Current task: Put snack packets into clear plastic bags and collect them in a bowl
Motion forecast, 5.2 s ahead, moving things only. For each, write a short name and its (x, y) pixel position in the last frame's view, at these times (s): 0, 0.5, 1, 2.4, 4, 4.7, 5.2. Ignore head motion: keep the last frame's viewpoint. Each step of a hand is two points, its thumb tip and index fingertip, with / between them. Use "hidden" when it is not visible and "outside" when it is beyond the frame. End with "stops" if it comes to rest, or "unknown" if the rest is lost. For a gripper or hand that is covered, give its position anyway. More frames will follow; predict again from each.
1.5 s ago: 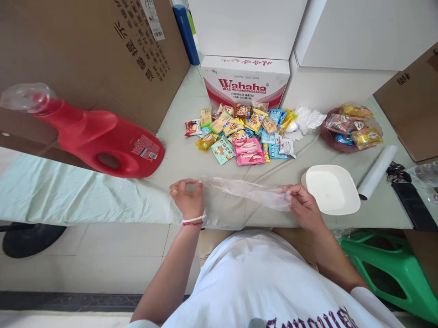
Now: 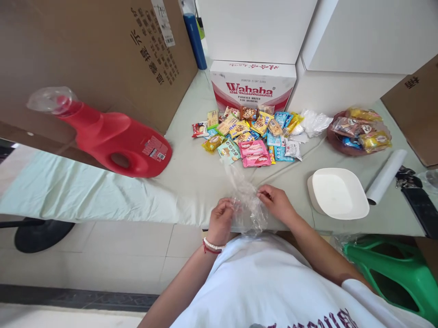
clear plastic bag: (246, 200) (236, 197) (241, 200) (252, 189) (269, 192) (261, 203) (279, 215)
white and brown snack packet: (292, 149) (292, 149) (292, 149) (292, 149) (292, 149) (290, 147) (318, 137)
left hand: (238, 207)/(236, 213) (229, 197)/(228, 196) (223, 198)/(217, 194) (231, 174)/(224, 183) (233, 185)/(233, 189) (206, 184)/(205, 182) (251, 192)/(251, 193)
right hand: (255, 195)/(257, 196) (267, 188)/(263, 194) (250, 196)/(253, 198) (288, 202)/(282, 199) (240, 220)/(238, 221) (288, 158)/(291, 143) (312, 146)/(317, 130)

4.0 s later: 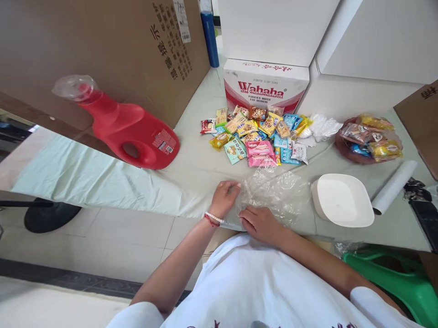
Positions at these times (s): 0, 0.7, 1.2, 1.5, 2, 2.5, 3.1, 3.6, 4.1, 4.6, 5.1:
clear plastic bag: (274, 194) (265, 204) (283, 218) (288, 218) (252, 199) (255, 199) (254, 199) (251, 196) (247, 190) (247, 185) (250, 190)
white and brown snack packet: (299, 152) (298, 151) (328, 143) (321, 152) (274, 175) (259, 174) (245, 194) (247, 196) (247, 196) (252, 194) (252, 194)
left hand: (238, 184)/(238, 188) (212, 181)/(211, 178) (256, 193)/(256, 194) (273, 198)/(270, 193) (227, 189)/(217, 181) (239, 215)/(242, 195) (231, 214)/(231, 190) (215, 224)/(226, 221) (201, 178)/(197, 172) (244, 203)/(256, 196) (241, 205)/(254, 197)
right hand: (242, 219)/(241, 220) (295, 162)/(300, 147) (321, 152)/(327, 136) (323, 158)/(335, 146) (277, 179)/(276, 171) (265, 183)/(259, 174) (246, 203)/(238, 191) (269, 229)/(261, 225) (267, 186)/(269, 188) (268, 181)/(261, 173) (245, 171)/(245, 172)

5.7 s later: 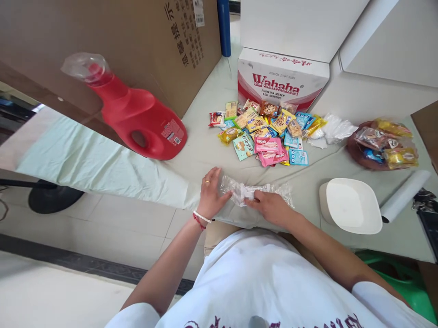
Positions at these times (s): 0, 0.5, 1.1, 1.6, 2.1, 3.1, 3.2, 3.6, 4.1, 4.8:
clear plastic bag: (255, 191) (262, 194) (267, 192) (267, 193) (268, 194) (248, 189) (252, 191) (290, 183) (391, 141) (405, 139)
white and brown snack packet: (246, 192) (249, 193) (262, 192) (261, 192) (260, 193) (248, 189) (252, 191) (290, 183) (391, 141) (405, 139)
left hand: (231, 190)/(229, 174) (239, 190)/(231, 188) (262, 203)/(266, 193) (255, 204)/(264, 194) (258, 200)/(264, 195) (241, 194)/(245, 189) (244, 195)/(250, 192) (271, 204)/(276, 201) (237, 210)/(236, 208) (231, 198)/(236, 202)
right hand: (259, 206)/(244, 201) (256, 207)/(244, 201) (277, 200)/(271, 191) (289, 197)/(278, 197) (282, 193)/(278, 187) (254, 193)/(246, 184) (251, 200)/(246, 183) (312, 188)/(308, 177) (401, 135)/(399, 137) (351, 167)/(340, 165)

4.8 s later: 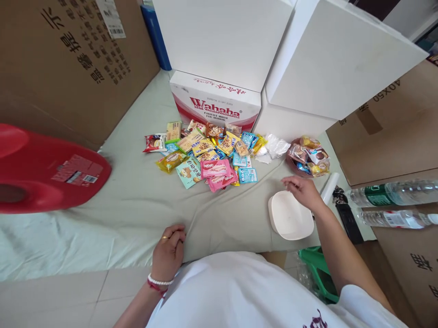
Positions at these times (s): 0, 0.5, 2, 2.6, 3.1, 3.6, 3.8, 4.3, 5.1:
clear plastic bag: (264, 158) (263, 165) (226, 211) (231, 202) (239, 205) (236, 212) (230, 210) (226, 204) (225, 205)
left hand: (177, 239)/(184, 241) (176, 243)/(183, 242) (209, 206)/(210, 212) (233, 224)/(227, 214) (241, 227)/(232, 203) (182, 182)/(169, 182) (225, 214)/(217, 220) (235, 223)/(232, 231) (237, 234)/(232, 237)
right hand: (287, 183)/(279, 182) (266, 163)/(267, 166) (240, 214)/(242, 204) (234, 205)/(237, 206) (249, 202)/(252, 201) (247, 208)/(251, 209) (242, 207)/(246, 209) (245, 208)/(245, 207) (238, 227)/(235, 231)

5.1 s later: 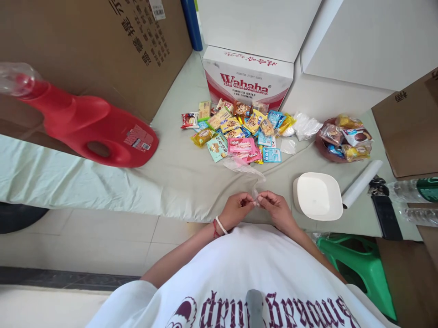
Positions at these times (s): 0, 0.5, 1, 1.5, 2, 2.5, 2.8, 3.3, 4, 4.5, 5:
clear plastic bag: (248, 177) (250, 178) (251, 179) (243, 189) (233, 191) (242, 187) (241, 193) (274, 198) (258, 190) (252, 189) (259, 190)
left hand: (258, 202)/(253, 205) (259, 206)/(251, 208) (266, 209)/(256, 207) (226, 197)/(222, 203) (221, 214)/(218, 220) (226, 202)/(223, 193) (235, 184)/(234, 189) (233, 190)/(236, 189) (244, 179)/(242, 184) (236, 182)/(232, 178) (256, 182)/(253, 183)
right hand: (259, 196)/(256, 200) (261, 193)/(261, 198) (262, 195)/(263, 199) (270, 200)/(271, 205) (242, 190)/(243, 194) (241, 196)/(241, 200) (253, 192)/(254, 197) (260, 197)/(259, 199) (272, 198)/(270, 196) (263, 177)/(264, 182) (264, 180)/(266, 184)

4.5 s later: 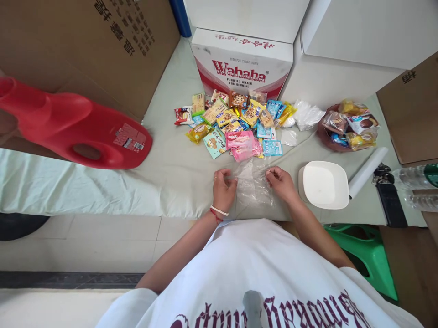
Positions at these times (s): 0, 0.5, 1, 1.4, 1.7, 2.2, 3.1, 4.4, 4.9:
clear plastic bag: (253, 185) (261, 186) (259, 186) (253, 190) (245, 187) (235, 190) (249, 189) (244, 186) (245, 186)
yellow and tan snack packets: (254, 108) (254, 108) (254, 108) (254, 108) (254, 108) (254, 108) (254, 108) (255, 99) (264, 108)
left hand: (236, 179)/(232, 174) (257, 178)/(254, 178) (239, 170)/(236, 176) (237, 174)/(239, 186) (211, 177)/(209, 180) (201, 182)/(192, 183) (224, 206)/(219, 178) (222, 213)/(218, 179) (224, 213)/(220, 178)
right hand: (265, 172)/(266, 177) (266, 175)/(268, 179) (281, 172)/(282, 178) (283, 177)/(284, 183) (287, 177)/(285, 181) (266, 173)/(269, 177) (288, 158)/(287, 160) (256, 103)/(257, 94) (257, 118)/(262, 109)

